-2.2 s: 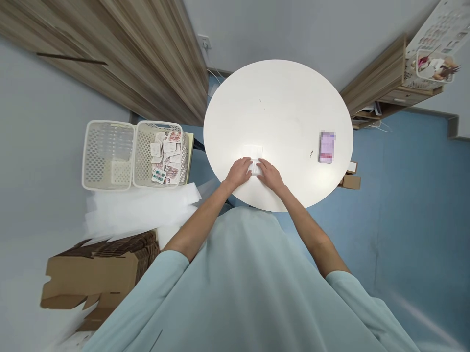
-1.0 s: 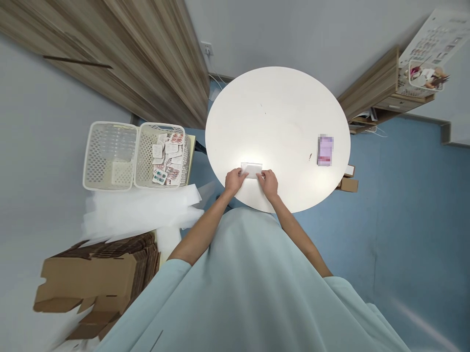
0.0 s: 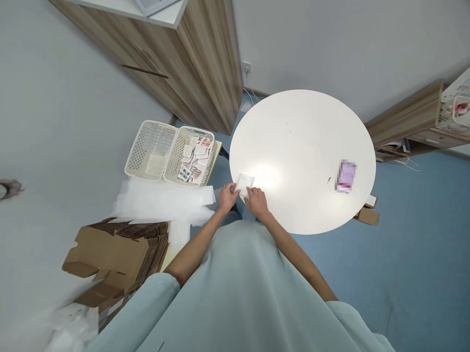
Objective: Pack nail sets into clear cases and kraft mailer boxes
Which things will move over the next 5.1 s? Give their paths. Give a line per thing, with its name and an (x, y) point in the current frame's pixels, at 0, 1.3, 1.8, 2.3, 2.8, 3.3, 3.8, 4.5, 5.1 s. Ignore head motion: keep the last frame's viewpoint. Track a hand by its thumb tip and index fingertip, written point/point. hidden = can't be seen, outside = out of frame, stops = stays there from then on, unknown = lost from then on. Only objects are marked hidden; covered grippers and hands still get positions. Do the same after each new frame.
kraft mailer box: (107, 256) (107, 256) (107, 256) (106, 257) (97, 263) (9, 264) (217, 188) (283, 181) (283, 181)
left hand: (239, 190)/(238, 186) (177, 237)/(177, 228) (140, 266)/(142, 258) (130, 264)/(141, 257) (93, 291)/(104, 274) outside (216, 229)/(232, 221) (278, 203)/(289, 202) (263, 203)/(270, 196)
right hand: (246, 197)/(246, 187) (220, 211)/(223, 202) (156, 259)/(156, 250) (142, 274)/(142, 266) (150, 272)/(151, 266) (69, 277)/(89, 261) (266, 205)/(268, 207) (310, 201)/(306, 206) (295, 180)/(309, 166)

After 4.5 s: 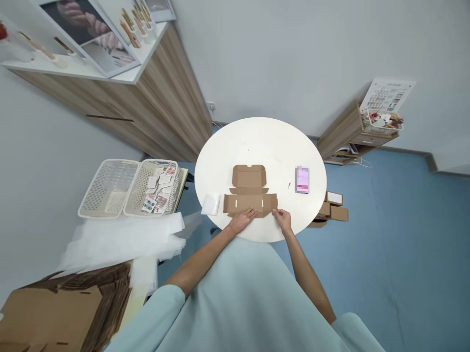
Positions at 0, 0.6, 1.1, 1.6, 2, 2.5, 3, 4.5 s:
left hand: (248, 217)/(259, 214) (233, 220)/(239, 212) (233, 215)/(238, 215) (234, 208)/(237, 198) (227, 207)/(226, 201) (242, 205)/(235, 202) (236, 208)/(236, 208) (237, 209)/(238, 210)
right hand: (273, 207)/(273, 214) (258, 191)/(268, 177) (251, 212)/(258, 189) (253, 216)/(259, 191) (254, 214)/(258, 192) (252, 217)/(258, 191) (252, 218)/(258, 192) (262, 204)/(264, 207)

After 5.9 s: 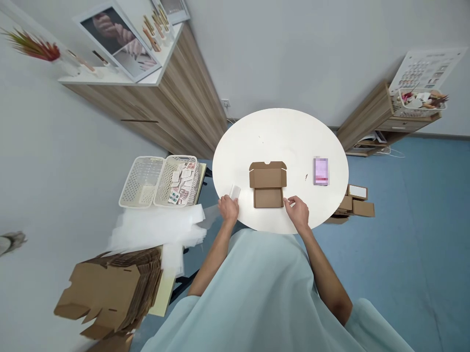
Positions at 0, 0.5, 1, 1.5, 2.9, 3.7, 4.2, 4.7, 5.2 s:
white foam-wrapped nail set: (233, 194) (246, 199) (267, 200) (268, 198) (265, 197) (265, 197) hidden hidden hidden
left hand: (235, 199)/(231, 198) (244, 203)/(242, 198) (263, 201)/(258, 190) (263, 203)/(265, 199) (252, 178)/(242, 166) (256, 185)/(251, 171) (255, 198)/(254, 185) (253, 204)/(258, 196) (255, 205)/(258, 199)
right hand: (286, 199)/(288, 202) (275, 199)/(275, 191) (273, 199)/(276, 189) (274, 201)/(272, 196) (283, 175)/(290, 167) (282, 184)/(285, 174) (282, 201)/(286, 187) (284, 209)/(280, 202) (285, 209)/(281, 202)

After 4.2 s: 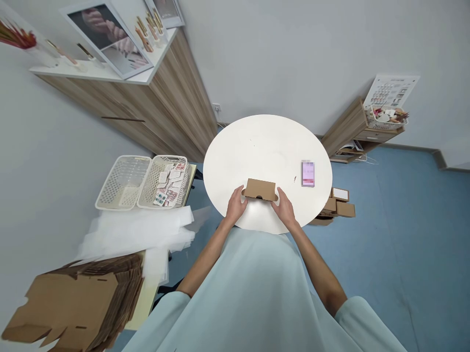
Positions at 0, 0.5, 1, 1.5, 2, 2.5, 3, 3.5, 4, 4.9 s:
kraft mailer box: (260, 191) (260, 194) (260, 195) (260, 194) (262, 205) (261, 206) (261, 205) (261, 205) (262, 214) (305, 246)
left hand: (246, 198)/(245, 185) (245, 205)/(249, 197) (246, 206)/(249, 200) (247, 205)/(247, 196) (247, 202)/(248, 202) (247, 206)/(248, 199) (247, 206)/(247, 200) (248, 206)/(247, 201) (250, 218)/(247, 210) (290, 256)/(287, 245)
right hand: (272, 201)/(276, 188) (274, 209)/(271, 202) (275, 209)/(271, 203) (274, 207)/(272, 200) (278, 204)/(275, 206) (276, 208)/(275, 200) (275, 206)/(275, 200) (276, 204)/(275, 200) (276, 217)/(276, 212) (325, 262)/(320, 250)

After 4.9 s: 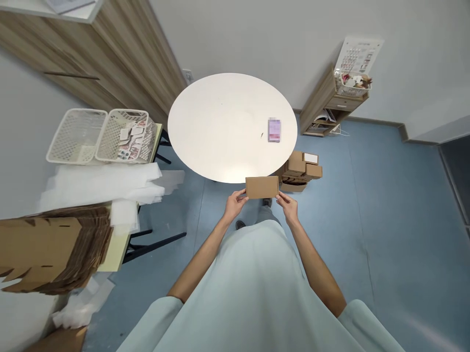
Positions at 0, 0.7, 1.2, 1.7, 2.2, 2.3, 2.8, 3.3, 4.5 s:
kraft mailer box: (261, 187) (313, 168) (321, 152) (312, 153) (310, 157) stops
left hand: (248, 197)/(247, 189) (304, 172)/(303, 168) (314, 156)/(314, 153) (305, 158)/(306, 154) (303, 160)/(306, 160) (304, 159)/(308, 158) (320, 149)/(322, 149) (311, 151)/(311, 152) (136, 176)/(144, 173)
right hand: (277, 196)/(277, 191) (330, 172)/(326, 175) (333, 155)/(331, 158) (322, 155)/(321, 157) (319, 160)/(318, 161) (321, 158)/(320, 160) (335, 144)/(334, 148) (326, 144)/(325, 148) (162, 168)/(171, 171)

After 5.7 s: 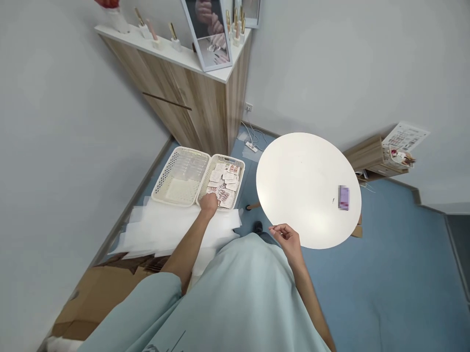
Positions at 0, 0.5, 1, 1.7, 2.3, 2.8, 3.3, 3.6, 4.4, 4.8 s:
clear case with green nail set: (211, 198) (215, 191) (311, 203) (323, 209) (312, 205) (310, 212) (313, 213) (314, 212) (316, 215) (307, 212)
left hand: (217, 201)/(216, 200) (218, 188)/(218, 190) (303, 200)/(294, 202) (317, 205)/(311, 202) (303, 205)/(291, 200) (300, 212)/(289, 206) (291, 209)/(287, 212) (299, 207)/(294, 215) (309, 217)/(299, 203) (303, 215)/(292, 202)
right hand: (272, 229)/(275, 233) (279, 224)/(280, 226) (308, 209)/(304, 212) (317, 213)/(312, 218) (310, 213)/(306, 218) (311, 211)/(306, 213) (311, 211)/(307, 215) (313, 211)/(308, 213) (312, 218)/(306, 216) (303, 219)/(298, 216)

